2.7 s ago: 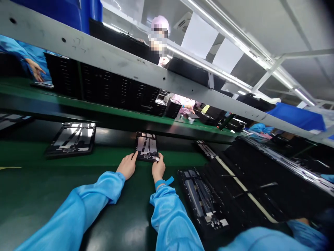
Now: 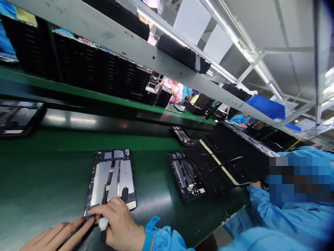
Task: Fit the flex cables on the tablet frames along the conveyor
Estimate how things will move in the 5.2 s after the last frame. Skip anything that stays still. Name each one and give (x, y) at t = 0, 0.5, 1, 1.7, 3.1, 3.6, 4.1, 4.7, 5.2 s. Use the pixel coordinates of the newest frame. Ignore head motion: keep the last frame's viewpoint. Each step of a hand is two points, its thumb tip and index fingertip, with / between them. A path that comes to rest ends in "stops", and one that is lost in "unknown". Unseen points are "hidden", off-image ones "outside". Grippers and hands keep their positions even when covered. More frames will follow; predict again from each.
black tweezers: (104, 220) (104, 220) (122, 214) (122, 221) (118, 231) (119, 227) (121, 228) (114, 245) (126, 205)
right hand: (98, 226)/(84, 214) (102, 223)/(87, 210) (110, 219)/(107, 210) (110, 219)/(106, 222) (106, 231)/(99, 233) (104, 229)/(102, 230) (107, 234)/(110, 238) outside (112, 209)/(118, 214)

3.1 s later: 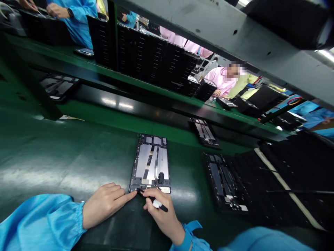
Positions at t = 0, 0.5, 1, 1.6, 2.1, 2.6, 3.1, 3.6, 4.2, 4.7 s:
black tweezers: (154, 202) (154, 199) (156, 201) (150, 211) (163, 185) (152, 173) (152, 174) (152, 175) (160, 179) (161, 179)
right hand: (146, 198)/(141, 197) (144, 195)/(141, 195) (147, 201)/(147, 204) (139, 215)/(140, 219) (153, 184)/(156, 190) (142, 175)/(148, 176) (142, 175)/(147, 177) (141, 175)/(146, 178) (152, 178)/(154, 182) (152, 177)/(154, 181)

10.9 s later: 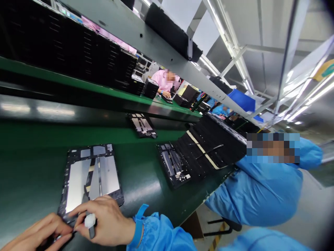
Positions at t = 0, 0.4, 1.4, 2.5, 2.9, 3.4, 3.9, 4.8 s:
black tweezers: (91, 223) (90, 229) (107, 224) (101, 234) (122, 207) (111, 228) (109, 230) (90, 199)
right hand: (73, 228)/(66, 216) (78, 229)/(66, 223) (92, 228)/(89, 230) (85, 242)/(76, 244) (107, 213)/(108, 213) (96, 241)/(101, 239) (94, 241)/(99, 245) (68, 212)/(86, 204)

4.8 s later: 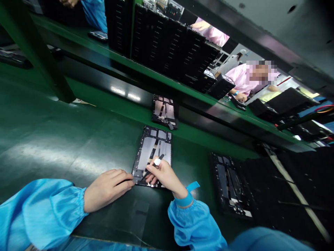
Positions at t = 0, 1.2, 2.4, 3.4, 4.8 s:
black tweezers: (153, 166) (159, 164) (153, 167) (165, 173) (164, 173)
left hand: (130, 186)/(134, 184) (123, 187)/(137, 183) (129, 185)/(136, 182) (125, 184)/(138, 183) (124, 185)/(140, 181)
right hand: (143, 166)/(149, 168) (151, 162)/(153, 165) (142, 167)/(148, 168) (157, 171)/(159, 175) (155, 172)/(158, 176)

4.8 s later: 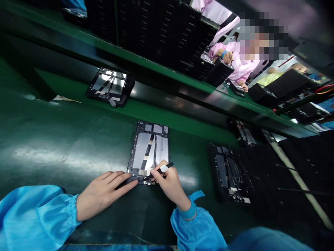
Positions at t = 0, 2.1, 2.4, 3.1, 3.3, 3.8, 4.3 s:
open tablet frame with flex cables: (109, 86) (102, 103) (129, 142) (147, 159) (152, 159) (157, 157) (157, 156)
black tweezers: (160, 170) hidden hidden (173, 178) (180, 180) (154, 188) (148, 186)
left hand: (119, 186)/(136, 180) (97, 102)/(98, 101) (117, 141)/(120, 133) (120, 181)/(128, 168) (125, 183)/(133, 170) (136, 175)/(138, 178) (126, 185)/(137, 182)

